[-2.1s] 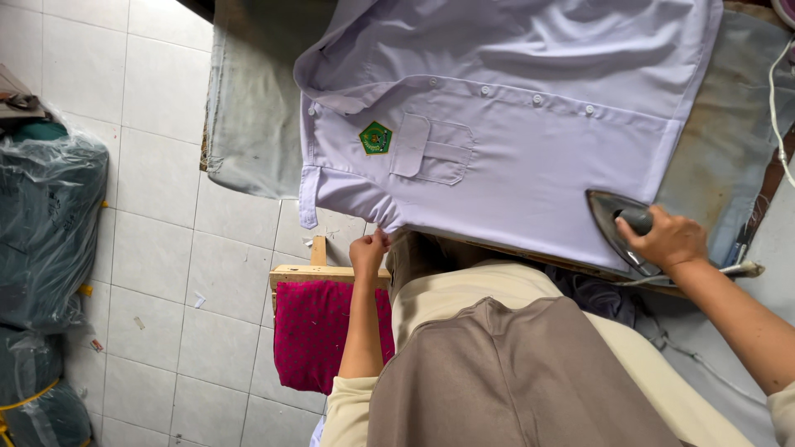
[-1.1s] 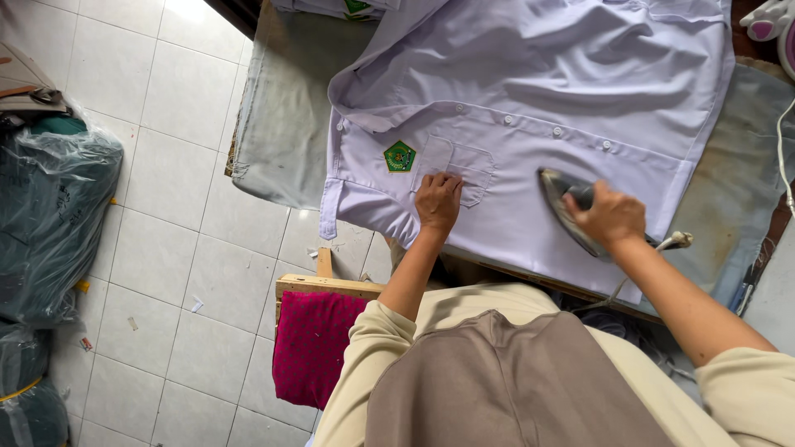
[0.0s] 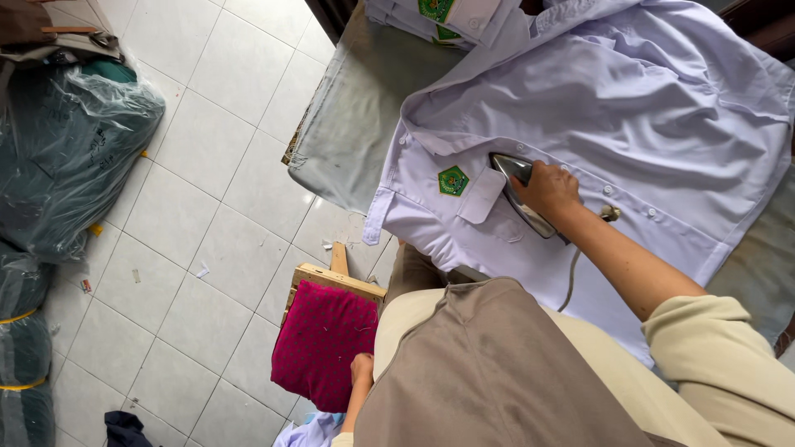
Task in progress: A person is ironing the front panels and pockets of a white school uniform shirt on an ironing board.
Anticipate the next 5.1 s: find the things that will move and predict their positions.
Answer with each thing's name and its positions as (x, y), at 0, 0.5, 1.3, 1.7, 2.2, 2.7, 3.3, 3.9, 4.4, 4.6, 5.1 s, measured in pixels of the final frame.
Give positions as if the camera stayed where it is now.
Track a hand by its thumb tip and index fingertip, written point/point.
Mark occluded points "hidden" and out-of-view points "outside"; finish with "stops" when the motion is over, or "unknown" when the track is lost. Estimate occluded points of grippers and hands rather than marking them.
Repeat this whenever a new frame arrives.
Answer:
grey electric iron: (524, 194) (525, 193) (552, 229) (531, 229) (478, 176) (489, 200) (618, 270) (724, 330) hidden hidden hidden
white uniform shirt with green badge: (590, 180) (590, 180) (594, 177) (588, 169) (574, 164) (600, 172) (612, 174) (607, 177) (598, 170) (585, 166) (572, 158)
left hand: (369, 360)/(378, 360) (370, 262)/(374, 256) (489, 218)/(483, 196) (457, 221)/(461, 221) (359, 242)/(382, 213) (412, 154)/(409, 157) (412, 146)/(408, 141) (405, 148)/(407, 138) stops
right hand: (511, 179)/(537, 176) (509, 177)/(539, 177) (543, 208)/(568, 218) (524, 216)/(549, 229) (466, 154)/(493, 164) (475, 192)/(496, 203) (618, 255)/(635, 277) (717, 303)/(741, 328) unknown

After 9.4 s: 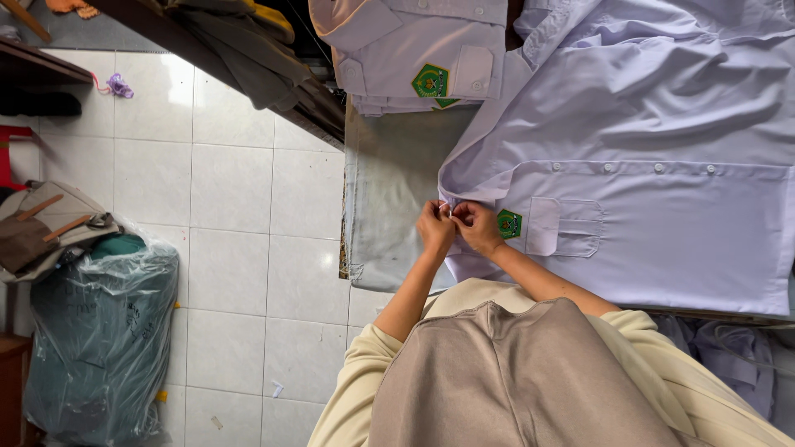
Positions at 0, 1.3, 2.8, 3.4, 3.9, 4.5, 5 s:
white uniform shirt with green badge: (621, 161) (635, 167) (652, 169) (651, 173) (654, 175) (645, 172) (654, 172)
left hand: (442, 207)/(444, 208) (450, 209)/(446, 203) (554, 236)/(552, 231) (552, 232)/(550, 229) (550, 233)/(547, 229) (539, 228)/(540, 224) (553, 235)/(549, 229)
right hand: (451, 215)/(454, 212) (508, 219)/(505, 211) (561, 236)/(564, 232) (557, 237)/(561, 234) (566, 230)/(565, 222) (560, 222)/(560, 223) (569, 225)/(574, 222)

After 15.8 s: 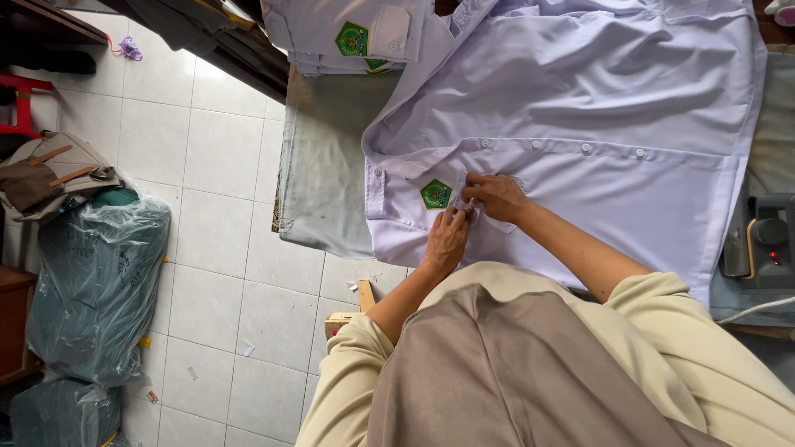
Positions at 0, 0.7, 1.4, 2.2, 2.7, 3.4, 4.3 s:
left hand: (461, 221)/(469, 209) (465, 216)/(470, 209) (469, 200)/(469, 198) (472, 195)/(468, 200) (472, 194)/(467, 194) (470, 193)/(467, 197) (395, 216)/(365, 213)
right hand: (471, 195)/(470, 200) (472, 192)/(474, 195) (469, 206)/(476, 206) (476, 206)/(482, 209) (474, 205)/(481, 203) (473, 204)/(477, 202) (687, 271)/(720, 284)

